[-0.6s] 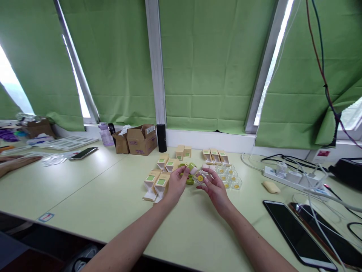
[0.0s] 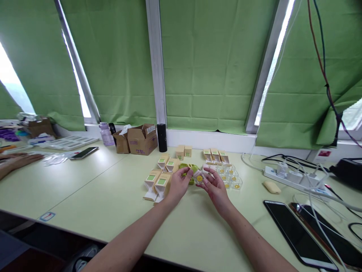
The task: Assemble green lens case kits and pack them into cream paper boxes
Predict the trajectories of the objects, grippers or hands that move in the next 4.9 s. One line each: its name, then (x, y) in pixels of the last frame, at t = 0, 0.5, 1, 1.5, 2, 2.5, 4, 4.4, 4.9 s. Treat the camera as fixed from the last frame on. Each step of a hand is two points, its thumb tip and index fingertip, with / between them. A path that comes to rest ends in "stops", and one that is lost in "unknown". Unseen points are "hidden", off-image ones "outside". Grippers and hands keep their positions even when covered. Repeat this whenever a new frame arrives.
green case lid with loop: (193, 169) (195, 170) (197, 173) (198, 174) (200, 174) (200, 174) (201, 174) (199, 176) (198, 178)
left hand: (194, 169)/(194, 171) (197, 171)/(196, 171) (198, 173)/(196, 171) (197, 172)/(196, 169) (201, 179)/(197, 169) (200, 177)/(198, 170) (200, 176)/(196, 168) (204, 182)/(200, 169) (203, 186)/(200, 172)
right hand: (204, 178)/(205, 169) (204, 179)/(205, 169) (202, 181)/(203, 169) (201, 181)/(202, 169) (202, 179)/(203, 168) (202, 177)/(203, 170) (207, 175)/(207, 167) (202, 180)/(207, 167) (214, 172)/(214, 167)

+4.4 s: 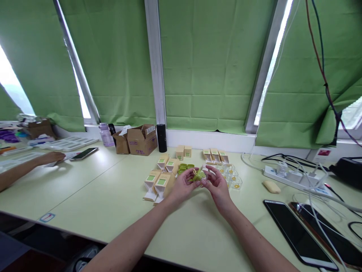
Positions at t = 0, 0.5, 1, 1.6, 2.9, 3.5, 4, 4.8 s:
clear plastic case base with yellow emblem: (202, 176) (204, 177) (201, 192) (202, 199) stops
green case lid with loop: (199, 176) (197, 178) (200, 186) (202, 192) stops
cream paper box with green label: (207, 155) (207, 155) (207, 155) (207, 155) (204, 152) (191, 159) (190, 162) (198, 175)
left hand: (204, 182)/(199, 169) (203, 186)/(199, 172) (204, 199)/(205, 183) (206, 205)/(204, 192) (195, 175)/(197, 176) (186, 162)/(195, 166) (189, 165)/(191, 161) (188, 181)/(196, 181)
right hand: (202, 180)/(207, 167) (214, 172)/(213, 167) (218, 171)/(218, 167) (218, 168)/(213, 165) (205, 155)/(204, 159) (203, 188)/(193, 187) (209, 188)/(203, 183) (212, 181)/(209, 167)

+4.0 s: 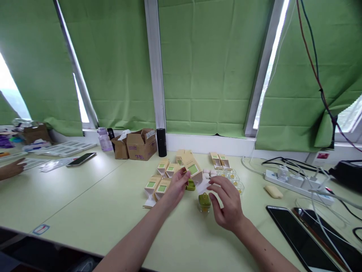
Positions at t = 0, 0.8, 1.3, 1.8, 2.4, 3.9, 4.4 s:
cream paper box with green label: (193, 170) (202, 183) (203, 184) (197, 173) (199, 176) (201, 179) (203, 178)
left hand: (191, 172)/(193, 167) (190, 188)/(199, 187) (194, 189)/(199, 188) (197, 185)/(189, 168) (194, 177)/(187, 166) (199, 183)/(197, 174) (200, 185)/(199, 176)
right hand: (212, 195)/(206, 190) (215, 187)/(212, 173) (215, 189)/(215, 175) (214, 189)/(215, 175) (211, 189)/(208, 175) (207, 188)/(205, 174) (208, 185)/(206, 175)

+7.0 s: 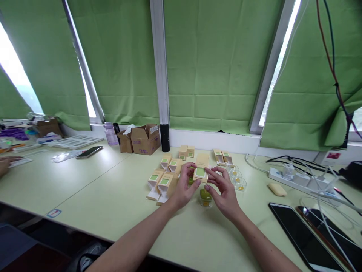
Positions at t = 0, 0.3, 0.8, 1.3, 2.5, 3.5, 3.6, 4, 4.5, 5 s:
clear plastic case base with yellow emblem: (206, 202) (206, 202) (206, 202) (206, 202) (206, 202) (213, 194) (213, 194) (213, 194) (213, 194) (211, 171)
green case lid with loop: (206, 194) (206, 194) (206, 194) (206, 194) (206, 194) (213, 187) (213, 187) (214, 187) (214, 187) (217, 171)
cream paper box with green label: (201, 168) (202, 169) (202, 169) (203, 169) (195, 164) (202, 188) (202, 189) stops
left hand: (201, 180)/(196, 167) (202, 181)/(200, 168) (202, 181)/(200, 169) (202, 179)/(200, 169) (197, 172)/(191, 165) (196, 193)/(197, 178) (198, 191)/(197, 176) (198, 182)/(201, 182) (193, 180)/(198, 168) (191, 185)/(199, 168)
right hand: (206, 184)/(206, 169) (208, 182)/(207, 168) (208, 181)/(206, 169) (208, 180)/(206, 170) (204, 191)/(197, 190) (213, 193)/(212, 186) (213, 194)/(212, 186) (214, 193)/(213, 186) (216, 193)/(214, 187) (216, 174)/(217, 166)

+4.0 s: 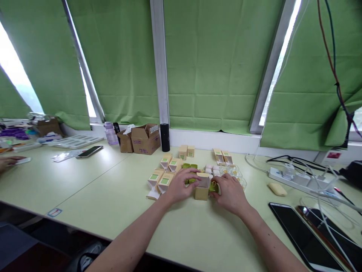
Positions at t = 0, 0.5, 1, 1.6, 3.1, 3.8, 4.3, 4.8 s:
clear plastic case base with yellow emblem: (213, 193) (213, 194) (211, 170) (207, 176) hidden hidden hidden hidden
green case lid with loop: (214, 187) (214, 187) (217, 171) (210, 175) (202, 188) stops
left hand: (198, 182)/(201, 181) (193, 180)/(197, 167) (191, 185)/(199, 168) (191, 186)/(200, 168) (191, 186)/(201, 168) (192, 186)/(200, 168) (192, 183)/(201, 169) (198, 182)/(202, 169)
right hand: (214, 193)/(212, 185) (216, 192)/(214, 186) (216, 173)/(217, 165) (212, 179)/(209, 169) (207, 185)/(202, 188) (209, 182)/(204, 184) (214, 174)/(216, 175) (212, 179)/(214, 176)

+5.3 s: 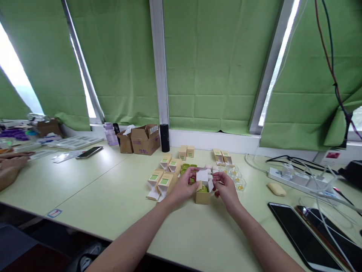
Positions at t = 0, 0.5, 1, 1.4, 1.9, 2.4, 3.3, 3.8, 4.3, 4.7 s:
left hand: (201, 184)/(200, 171) (200, 185)/(199, 171) (200, 185)/(199, 171) (200, 185)/(200, 171) (200, 184)/(197, 172) (200, 185)/(200, 181) (197, 186)/(198, 185) (198, 191)/(199, 190) (197, 192)/(197, 193) (198, 192)/(195, 195)
right hand: (213, 182)/(214, 176) (213, 185)/(213, 177) (206, 183)/(210, 177) (205, 184)/(209, 178) (205, 185)/(208, 178) (206, 184)/(208, 179) (210, 188)/(209, 189) (210, 191)/(209, 193) (210, 193)/(209, 195) (210, 194)/(210, 197)

